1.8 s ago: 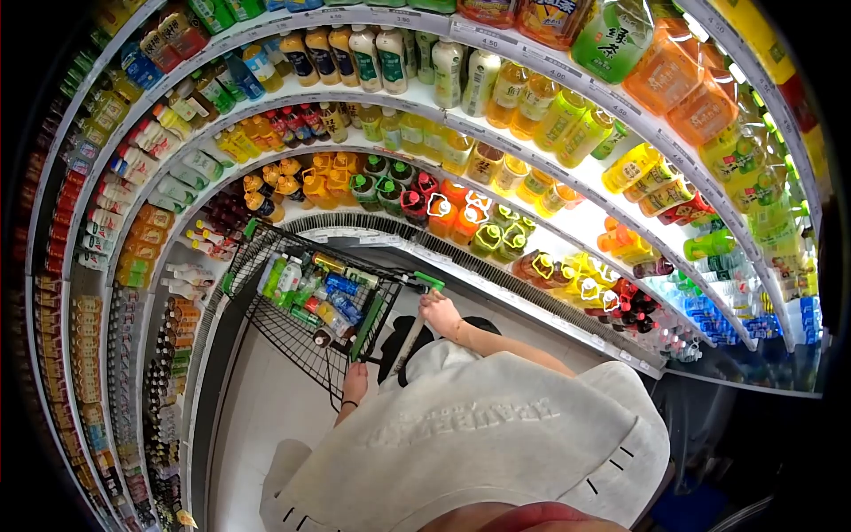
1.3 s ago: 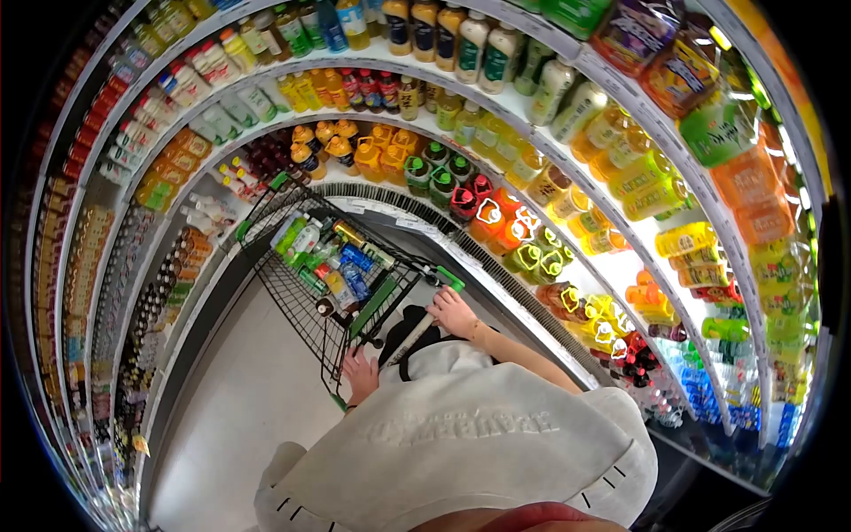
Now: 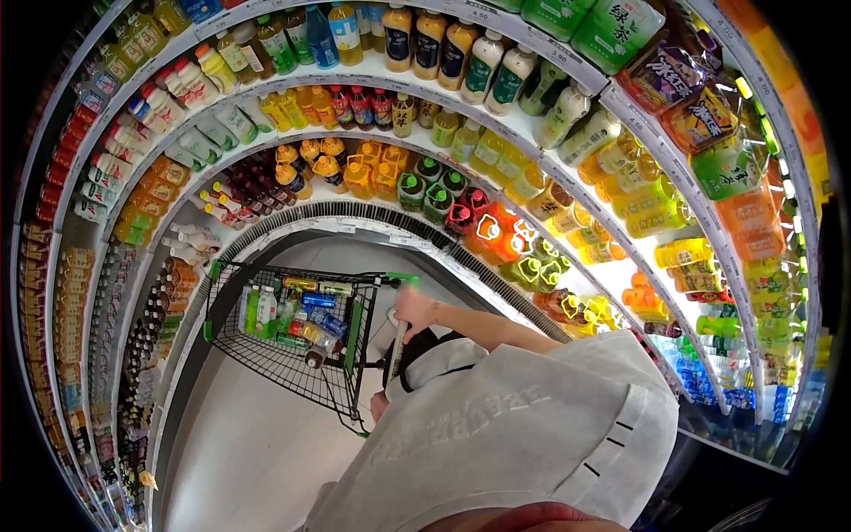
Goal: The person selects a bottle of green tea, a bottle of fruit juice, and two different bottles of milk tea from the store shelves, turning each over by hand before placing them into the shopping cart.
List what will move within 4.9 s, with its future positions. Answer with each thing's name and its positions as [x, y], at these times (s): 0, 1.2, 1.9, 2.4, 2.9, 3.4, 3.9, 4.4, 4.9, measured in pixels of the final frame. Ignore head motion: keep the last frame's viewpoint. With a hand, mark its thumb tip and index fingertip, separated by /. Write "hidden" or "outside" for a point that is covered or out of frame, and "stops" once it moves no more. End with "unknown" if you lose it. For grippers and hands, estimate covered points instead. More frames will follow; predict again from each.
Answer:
black wire shopping cart with green trim: [299, 332] [252, 362] stops
pale green drink bottle with white cap: [564, 116] [564, 116] [561, 124] [553, 125] [460, 151] [250, 308] [256, 293] [246, 280] [221, 305]
left hand: [398, 393]/[389, 396] [521, 190]/[530, 202] [540, 121]/[561, 135] [535, 118]/[550, 135] [419, 191]/[457, 183] [292, 367]/[290, 318] [323, 322]/[278, 313] [313, 318]/[285, 298] [292, 314]/[254, 334]
right hand: [408, 344]/[403, 320] [589, 161]/[610, 144] [573, 91]/[583, 105] [557, 112]/[573, 104] [478, 103]/[478, 101] [200, 251]/[197, 268] [196, 265]/[194, 261] [186, 241]/[180, 248] [176, 282]/[174, 260]

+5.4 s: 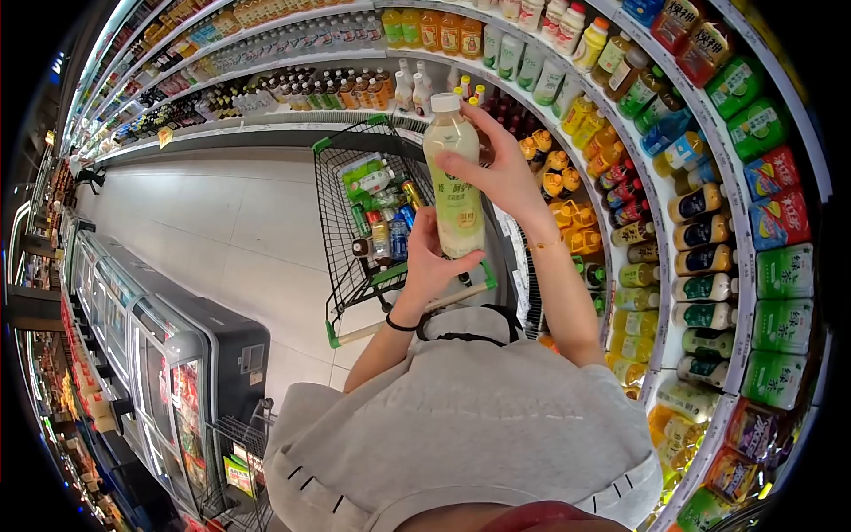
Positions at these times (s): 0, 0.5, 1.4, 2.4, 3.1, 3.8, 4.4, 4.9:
pale green drink bottle with white cap: [455, 180] [448, 178] [434, 180] [457, 188] [450, 186] [444, 194] stops
left hand: [483, 254]/[453, 216] [461, 255]/[452, 210] [429, 256]/[444, 214] [436, 245]/[426, 235] [457, 256]/[416, 220] [448, 235]/[422, 192] [441, 288]/[417, 231] [421, 274]/[410, 213]
right hand: [441, 161]/[453, 107] [516, 102]/[458, 103] [507, 105]/[452, 103] [480, 174]/[452, 95] [453, 193]/[436, 105] [428, 224]/[420, 158] [445, 170]/[451, 125] [460, 139]/[443, 140]

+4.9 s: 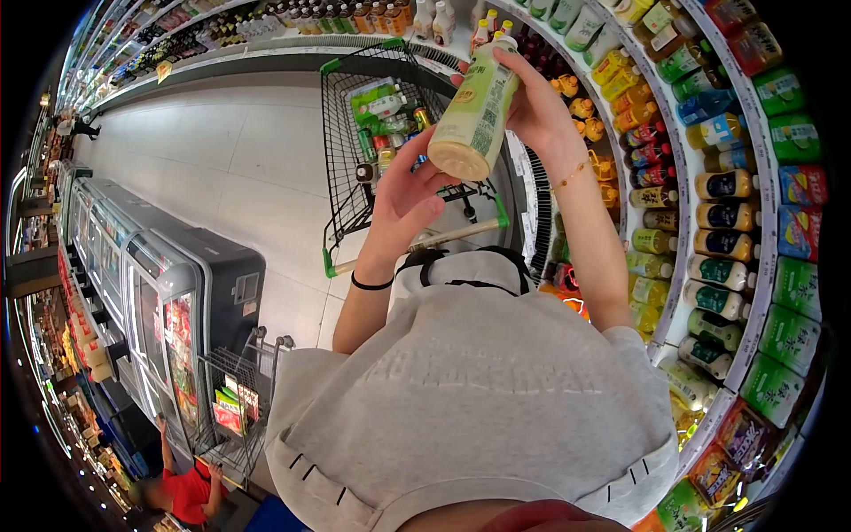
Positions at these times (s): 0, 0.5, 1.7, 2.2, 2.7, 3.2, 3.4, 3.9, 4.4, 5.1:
pale green drink bottle with white cap: [477, 112] [477, 99] [455, 113] [467, 96] [442, 103] [380, 131] [382, 137] [378, 132] [366, 92] [363, 76]
left hand: [443, 197]/[434, 126] [449, 172]/[439, 122] [464, 156]/[437, 109] [465, 177]/[446, 130] [460, 182]/[440, 152] [401, 175]/[400, 166] [396, 172]/[393, 168] [378, 165]/[375, 153] [360, 115]/[361, 102] [355, 88]/[354, 80]
right hand: [500, 53]/[477, 53] [501, 46]/[486, 40] [470, 157]/[442, 50] [468, 105]/[470, 26] [443, 104]/[439, 63] [412, 114]/[407, 119] [413, 134]/[411, 140] [405, 132]/[405, 144] [394, 92]/[395, 97] [389, 72]/[390, 77]

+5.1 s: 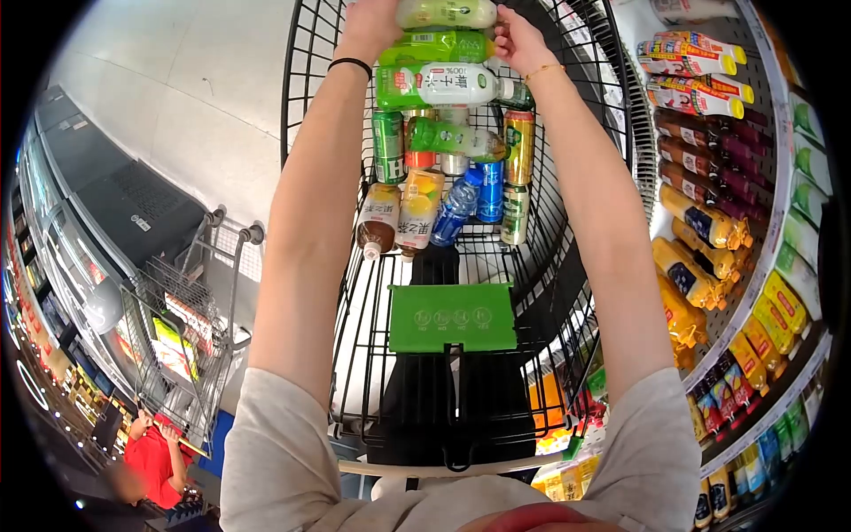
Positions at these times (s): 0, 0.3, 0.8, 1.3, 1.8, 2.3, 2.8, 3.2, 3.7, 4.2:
black wire shopping cart with green trim: [449, 213] [449, 213] [449, 213] [449, 213] [477, 244] [475, 237] [455, 239] [434, 193] [454, 210] [456, 259]
pale green drink bottle with white cap: [445, 12] outside stops
left hand: [402, 20]/outside [405, 25]/outside [458, 347]/[469, 333] [439, 483]/[439, 481] [431, 476]/[426, 466] [425, 456]/[422, 448] [428, 447]/[424, 439] [432, 411]/[429, 401] [438, 413]/[430, 403] [634, 438]/[631, 427]
right hand: [500, 8]/[499, 23] [530, 52]/[516, 59] [515, 298]/[515, 293] [581, 462]/[594, 446] [553, 491]/[562, 487] [520, 464]/[522, 456] [538, 450]/[536, 446] [562, 430]/[563, 421] [585, 449]/[591, 444] [621, 485]/[624, 481]

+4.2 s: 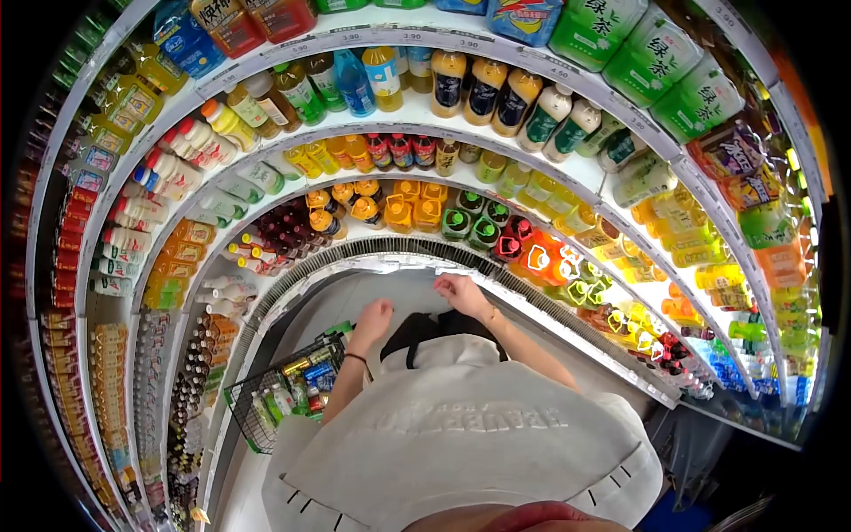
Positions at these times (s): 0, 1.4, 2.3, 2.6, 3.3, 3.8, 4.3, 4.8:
amber drink bottle with blue label and cap: [383, 76] [382, 72] [405, 114] [359, 189] [324, 283] [315, 287] stops
left hand: [389, 306]/[387, 308] [353, 104]/[372, 108] [353, 137]/[376, 130] [335, 243]/[355, 220] [323, 343]/[339, 309] [340, 332]/[302, 328] [326, 352]/[318, 327] [351, 335]/[309, 342]
right hand: [441, 289]/[438, 287] [357, 60]/[368, 48] [410, 72]/[405, 70] [337, 132]/[329, 146] [271, 249]/[261, 263] [263, 250]/[265, 268] [258, 244]/[256, 261] [262, 246]/[260, 267]

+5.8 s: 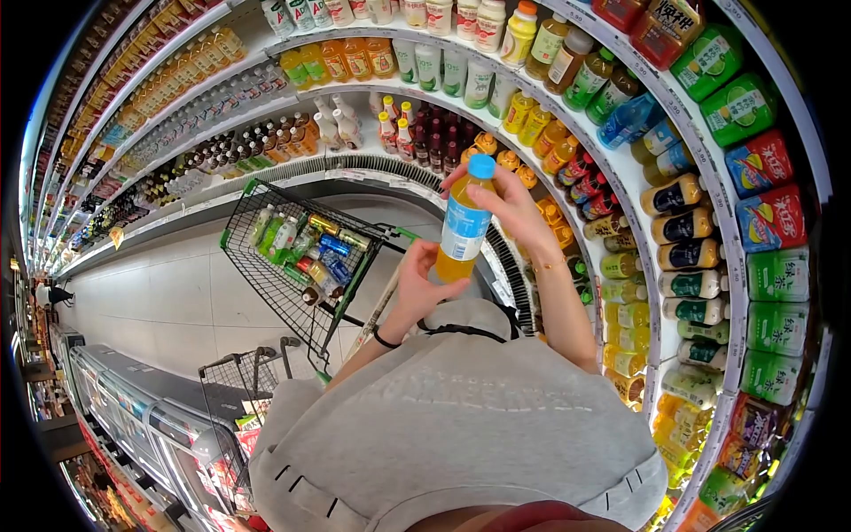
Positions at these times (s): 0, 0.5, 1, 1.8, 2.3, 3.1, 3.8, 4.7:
amber drink bottle with blue label and cap: [464, 222] [472, 219] [464, 216] [445, 209] [436, 222] [306, 264] [291, 249] [295, 247]
left hand: [464, 281]/[442, 250] [469, 290]/[447, 252] [458, 289]/[435, 254] [438, 282]/[422, 259] [428, 260]/[450, 254] [289, 288]/[291, 288] [276, 261]/[277, 267] [287, 259]/[287, 267]
right hand: [468, 188]/[454, 174] [479, 172]/[462, 171] [488, 150]/[453, 153] [472, 134]/[435, 148] [434, 156]/[421, 171] [318, 234]/[317, 234] [301, 235]/[304, 232] [300, 231]/[301, 228]

